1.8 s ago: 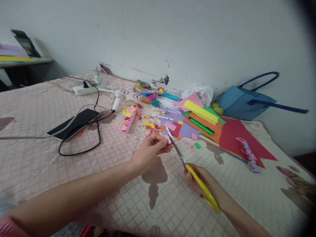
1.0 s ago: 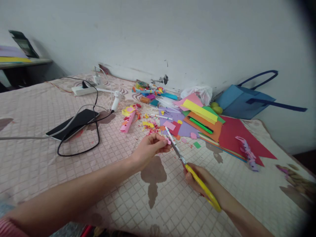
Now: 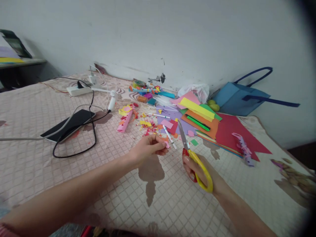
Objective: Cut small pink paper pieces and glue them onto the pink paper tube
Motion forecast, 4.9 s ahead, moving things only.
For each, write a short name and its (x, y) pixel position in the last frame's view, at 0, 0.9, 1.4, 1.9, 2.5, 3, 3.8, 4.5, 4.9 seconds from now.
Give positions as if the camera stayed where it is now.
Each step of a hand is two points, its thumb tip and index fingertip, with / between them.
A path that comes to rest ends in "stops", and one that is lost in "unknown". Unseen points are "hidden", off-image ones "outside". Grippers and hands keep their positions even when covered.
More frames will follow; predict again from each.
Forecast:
scissors with yellow and red handles: (190, 154) (182, 140) stops
small pink paper cutout: (167, 145) (169, 150) stops
left hand: (169, 145)/(165, 146) (169, 146)/(166, 152) (171, 149)/(167, 152) stops
right hand: (182, 158)/(187, 167) (170, 152)/(173, 150) stops

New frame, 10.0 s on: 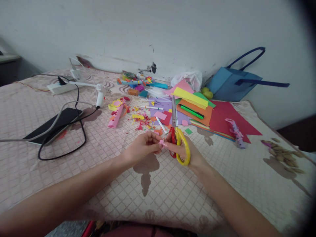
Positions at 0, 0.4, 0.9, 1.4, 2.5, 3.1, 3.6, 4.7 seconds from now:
scissors with yellow and red handles: (177, 131) (180, 129) (178, 130) (178, 131) (188, 126) (196, 126) (193, 127) (195, 124)
small pink paper cutout: (161, 142) (162, 142) (164, 142) (163, 142) (160, 141) (166, 150) (156, 130) (156, 133)
left hand: (165, 146)/(162, 142) (164, 145)/(162, 141) (163, 142)/(160, 146) (163, 141)/(160, 146) (161, 143)/(159, 148) (164, 150)/(163, 155) (157, 131)/(155, 135) (159, 134)/(155, 139)
right hand: (164, 142)/(167, 142) (166, 138)/(170, 140) (166, 138)/(169, 140) (165, 143)/(168, 140) (182, 131)/(186, 130) (195, 129)/(198, 125) (195, 127)/(198, 124) (161, 129)/(160, 135)

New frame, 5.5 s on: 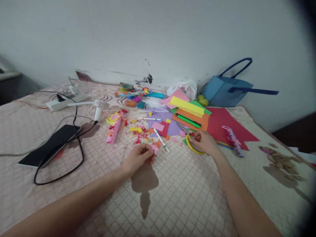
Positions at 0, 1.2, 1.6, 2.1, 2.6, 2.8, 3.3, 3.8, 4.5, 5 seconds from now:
scissors with yellow and red handles: (191, 137) (170, 142) (168, 143) (168, 145) (165, 152) (163, 159) (162, 161) stops
small pink paper cutout: (154, 149) (158, 156) (158, 156) (155, 154) (147, 144) (143, 139) (140, 136) stops
left hand: (157, 150)/(153, 153) (160, 157)/(158, 161) (159, 156)/(157, 159) (158, 156)/(154, 157) (150, 145)/(146, 148) (145, 141)/(141, 143) (142, 138)/(140, 140) stops
right hand: (191, 140)/(197, 138) (159, 153)/(164, 149) (159, 155)/(163, 152) (157, 155)/(161, 153) (164, 154)/(163, 164) (160, 162)/(165, 172) (158, 166)/(164, 172) stops

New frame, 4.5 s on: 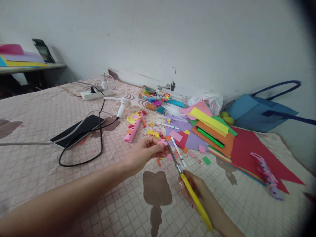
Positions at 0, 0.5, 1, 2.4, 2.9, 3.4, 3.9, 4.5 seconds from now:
scissors with yellow and red handles: (183, 177) (184, 177) (184, 177) (185, 177) (192, 168) (194, 161) stops
small pink paper cutout: (163, 142) (163, 142) (163, 142) (162, 140) (168, 152) (176, 171) (175, 173) (175, 165)
left hand: (166, 144)/(161, 147) (166, 144)/(161, 147) (165, 144)/(162, 147) (164, 141)/(161, 144) (169, 152)/(165, 155) (180, 172)/(175, 174) (179, 170)/(173, 174) (178, 166)/(171, 169)
right hand: (175, 182)/(181, 188) (175, 183)/(183, 189) (176, 184)/(183, 190) (177, 183)/(184, 188) (182, 172)/(183, 177) (178, 169)/(182, 170) (178, 169)/(181, 170) (183, 164)/(183, 174)

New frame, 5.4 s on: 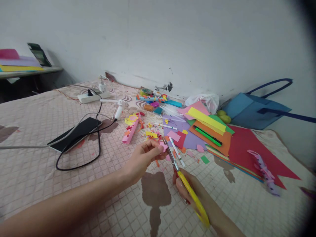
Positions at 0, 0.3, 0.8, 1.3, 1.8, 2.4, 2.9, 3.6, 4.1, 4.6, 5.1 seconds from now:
scissors with yellow and red handles: (180, 175) (180, 176) (180, 177) (180, 176) (181, 177) (181, 177) (182, 177) (184, 177) (184, 177) (187, 173) (192, 165)
small pink paper cutout: (163, 147) (164, 147) (163, 148) (163, 147) (163, 147) (163, 147) (163, 147) (163, 148) (162, 149) (163, 151) (174, 174)
left hand: (164, 147)/(161, 151) (164, 147)/(163, 150) (164, 147)/(162, 151) (164, 147)/(162, 151) (164, 147)/(161, 150) (164, 147)/(161, 150) (164, 147)/(161, 150) (164, 147)/(160, 150) (162, 148)/(159, 150) (164, 151)/(160, 153) (178, 174)/(171, 176)
right hand: (174, 179)/(178, 188) (176, 180)/(177, 189) (173, 182)/(177, 189) (172, 183)/(178, 188) (173, 183)/(181, 189) (173, 183)/(182, 189) (173, 184)/(183, 189) (175, 185)/(185, 190) (175, 187)/(185, 191) (182, 177)/(186, 188) (177, 177)/(180, 176)

